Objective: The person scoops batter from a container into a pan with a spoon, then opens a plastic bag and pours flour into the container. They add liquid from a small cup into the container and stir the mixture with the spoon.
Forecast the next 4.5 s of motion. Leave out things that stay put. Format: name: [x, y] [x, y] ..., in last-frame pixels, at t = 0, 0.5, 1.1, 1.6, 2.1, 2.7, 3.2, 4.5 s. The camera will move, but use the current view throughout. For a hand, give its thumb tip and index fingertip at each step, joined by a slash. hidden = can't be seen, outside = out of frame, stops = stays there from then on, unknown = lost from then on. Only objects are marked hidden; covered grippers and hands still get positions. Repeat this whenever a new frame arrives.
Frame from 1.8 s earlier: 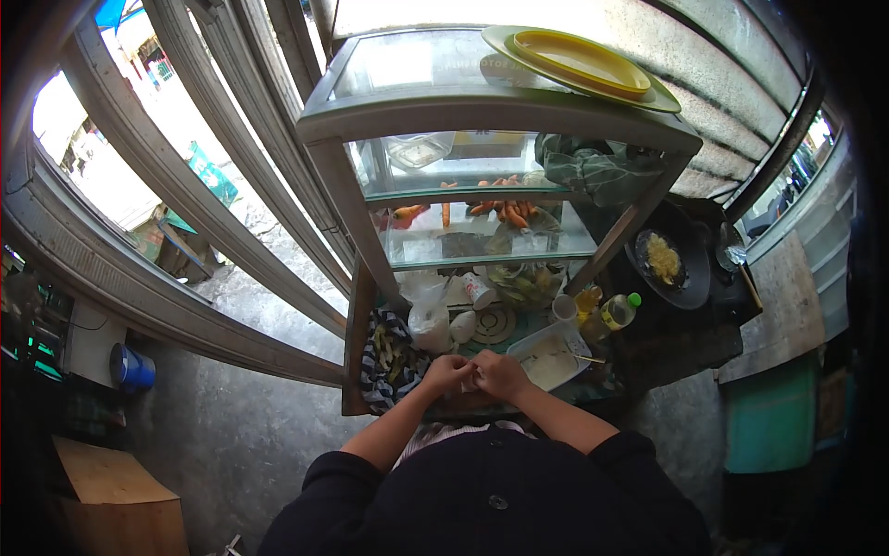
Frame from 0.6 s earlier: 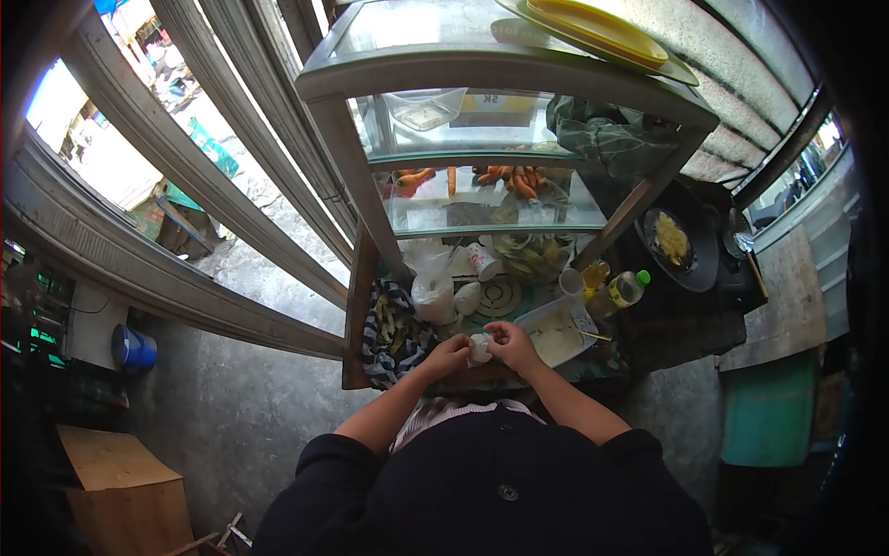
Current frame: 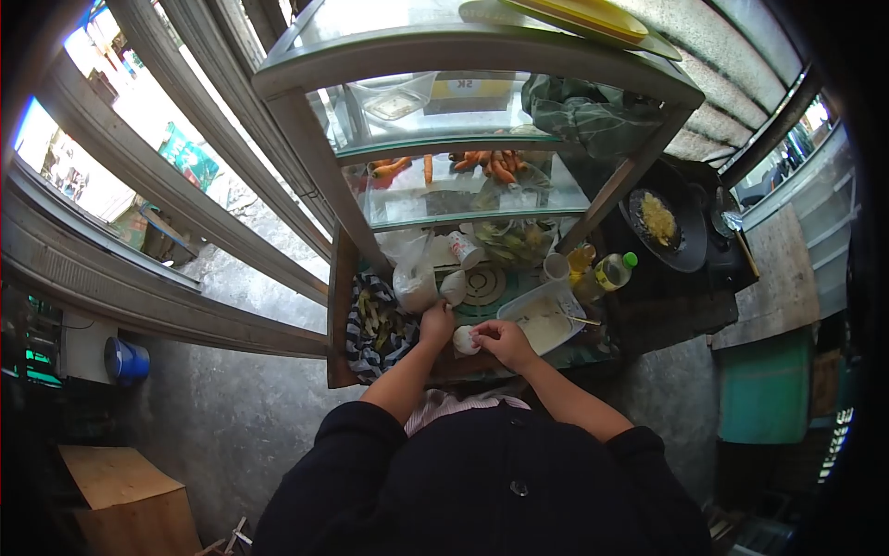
small clear bag of white granules: [465, 341] [471, 340] [470, 333] [470, 324] [496, 318] [534, 326] [582, 309] [594, 308]
small knotted bag of white powder: [453, 288] [463, 304] [451, 281] stops
left hand: [452, 308]/[445, 303] [455, 304]/[450, 301] [468, 328]/[471, 317] [476, 316]/[468, 312] [493, 307]/[488, 295] [529, 305]/[523, 281] [584, 330]/[559, 294] [507, 327]/[497, 316]
right hand: [475, 339]/[473, 335] [484, 337]/[480, 333] [479, 314]/[477, 312] [476, 323]/[477, 311] [504, 302]/[503, 300] [549, 309]/[546, 307] [579, 315]/[565, 294] [594, 316]/[585, 301]

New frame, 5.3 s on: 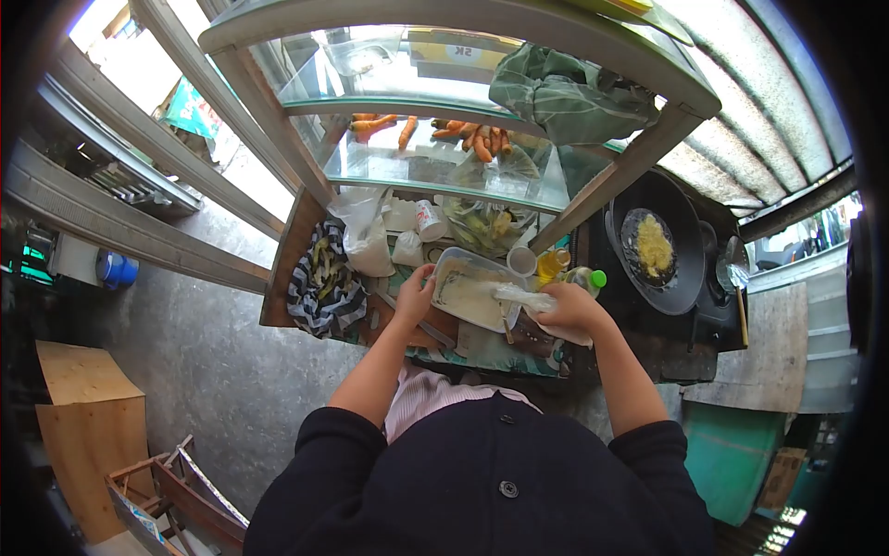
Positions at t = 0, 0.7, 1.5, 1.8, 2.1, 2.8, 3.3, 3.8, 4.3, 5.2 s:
metal spoon: [507, 324] [507, 324] [507, 324] [507, 324] [507, 324] [504, 326] [501, 325] [499, 305] [503, 330] [483, 304]
small clear bag of white granules: [545, 311] [551, 318] [536, 303] [510, 312] [434, 307] [411, 260] stops
left hand: [435, 277]/[434, 267] [422, 302]/[425, 296] [530, 318]/[522, 297] [509, 316]/[504, 310] [425, 304]/[424, 293] [405, 247]/[403, 251] [384, 273]/[389, 281] [416, 290]/[416, 275] [448, 298]/[443, 280] [417, 296]/[440, 274]
right hand: [540, 319]/[542, 299] [546, 327]/[547, 309] [527, 321]/[541, 303] [505, 338]/[521, 308] [520, 345]/[531, 314] [516, 340]/[522, 322] [508, 333]/[514, 339] [503, 313]/[508, 307] [504, 343]/[505, 338] [512, 321]/[506, 310]

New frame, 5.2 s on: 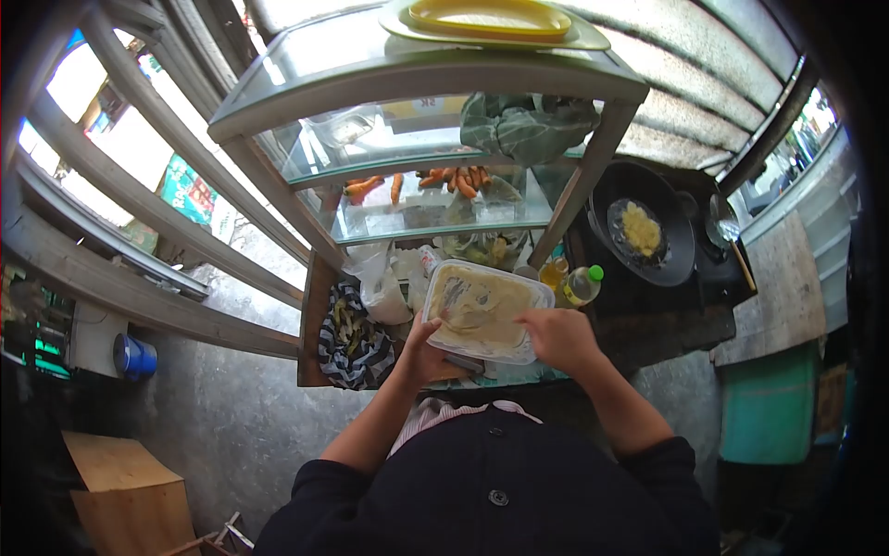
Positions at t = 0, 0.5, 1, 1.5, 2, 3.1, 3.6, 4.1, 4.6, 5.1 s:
clear rectangular batter container: [485, 311] [538, 297] [562, 307] [564, 307] [572, 309] [590, 300] [567, 309] [583, 304] [563, 310] [550, 312]
metal spoon: [497, 318] [543, 278] [567, 321] [584, 281] [613, 290] [583, 321] [614, 326] [618, 296] [614, 306] [591, 295]
left hand: [440, 326]/[455, 304] [479, 326]/[474, 294] [501, 335]/[486, 298] [499, 339]/[482, 303] [509, 337]/[488, 300] [524, 329]/[501, 291] [500, 331]/[489, 297] [521, 332]/[499, 295] [504, 335]/[480, 300] [505, 345]/[471, 310]
right hand: [526, 327]/[519, 320] [588, 306]/[576, 295] [616, 319]/[600, 312] [630, 296]/[621, 290] [644, 301]/[633, 297] [613, 328]/[604, 322] [648, 326]/[637, 322] [649, 308]/[642, 303] [648, 307]/[636, 300] [625, 309]/[618, 301]

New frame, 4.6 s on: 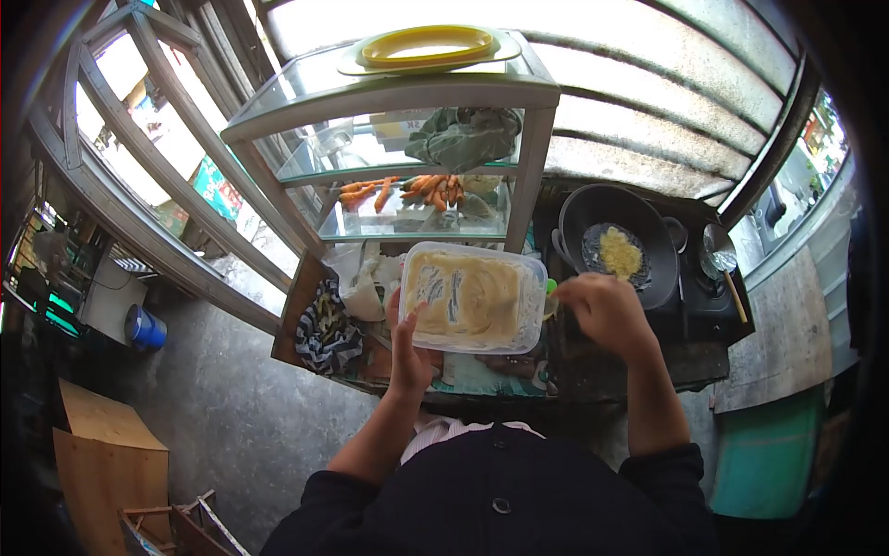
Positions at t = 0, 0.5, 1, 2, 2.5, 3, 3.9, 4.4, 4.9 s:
clear rectangular batter container: [472, 299] [461, 300] [449, 335] [397, 314] stops
metal spoon: [525, 300] [509, 291] [483, 338] [385, 285] [347, 265] [373, 266] [442, 309] [334, 254] [370, 281]
large plastic bag of flour: [361, 286] [361, 286] [361, 286] [351, 285] [346, 286] [349, 284] [349, 282] [345, 284] [343, 287]
left hand: [412, 314]/[406, 286] [413, 323]/[399, 294] [413, 346]/[407, 341] [331, 256]/[337, 273] [330, 265]/[333, 277] [331, 256]/[335, 270] [327, 269]/[328, 280] stops
right hand: [565, 305]/[552, 298] [545, 309]/[540, 301] [506, 336]/[504, 335] [352, 242]/[354, 249] [350, 254]/[360, 257] [383, 251]/[386, 262] [461, 316]/[464, 321] [356, 265]/[356, 260] [377, 270]/[378, 278]

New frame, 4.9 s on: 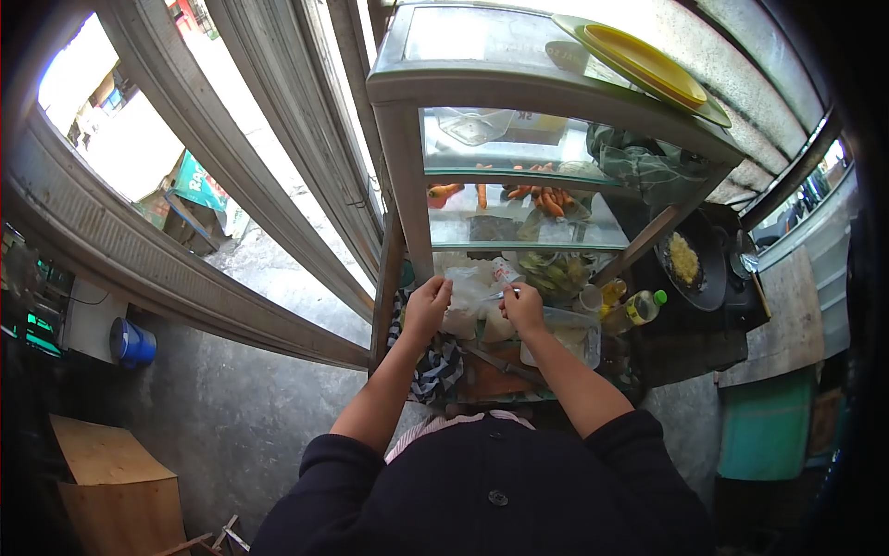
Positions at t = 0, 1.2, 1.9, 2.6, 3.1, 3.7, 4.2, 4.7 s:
metal spoon: [493, 297] [575, 332] [486, 297] [546, 290] [598, 339] [564, 292] [463, 281] hidden
left hand: [449, 282]/[449, 295] [453, 283]/[447, 287] [451, 281]/[449, 288] [440, 277]/[444, 285] [425, 279]/[432, 284] [424, 299]/[433, 305] [453, 337]/[457, 339] [496, 329]/[489, 313]
right hand: [503, 284]/[500, 293] [603, 327]/[603, 325] [503, 284]/[501, 293] [582, 288]/[574, 294] [628, 336]/[622, 345] [590, 303]/[590, 299] [480, 273]/[477, 267] [535, 291]/[532, 287]

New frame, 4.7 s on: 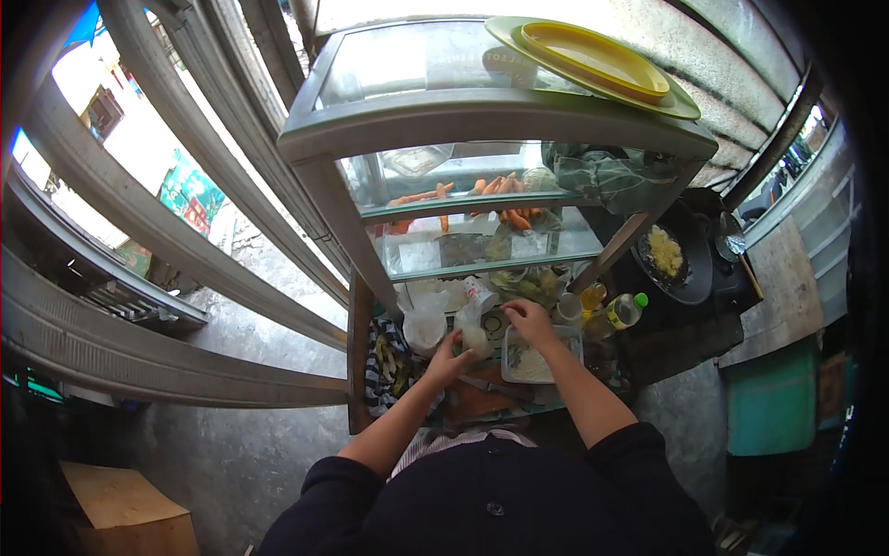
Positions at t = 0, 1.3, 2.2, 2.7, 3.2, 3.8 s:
small clear bag of white granules: [474, 338] [583, 374] [597, 355] [602, 361] [573, 362] [443, 350]
left hand: [471, 352]/[464, 336] [492, 371]/[489, 347] [473, 370]/[472, 353] [466, 367]/[466, 351] [467, 366]/[467, 350] [460, 385]/[452, 369]
right hand: [506, 310]/[504, 306] [577, 359]/[572, 352] [598, 352]/[603, 345] [599, 350]/[603, 342] [567, 341]/[559, 339] [452, 342]/[451, 332]

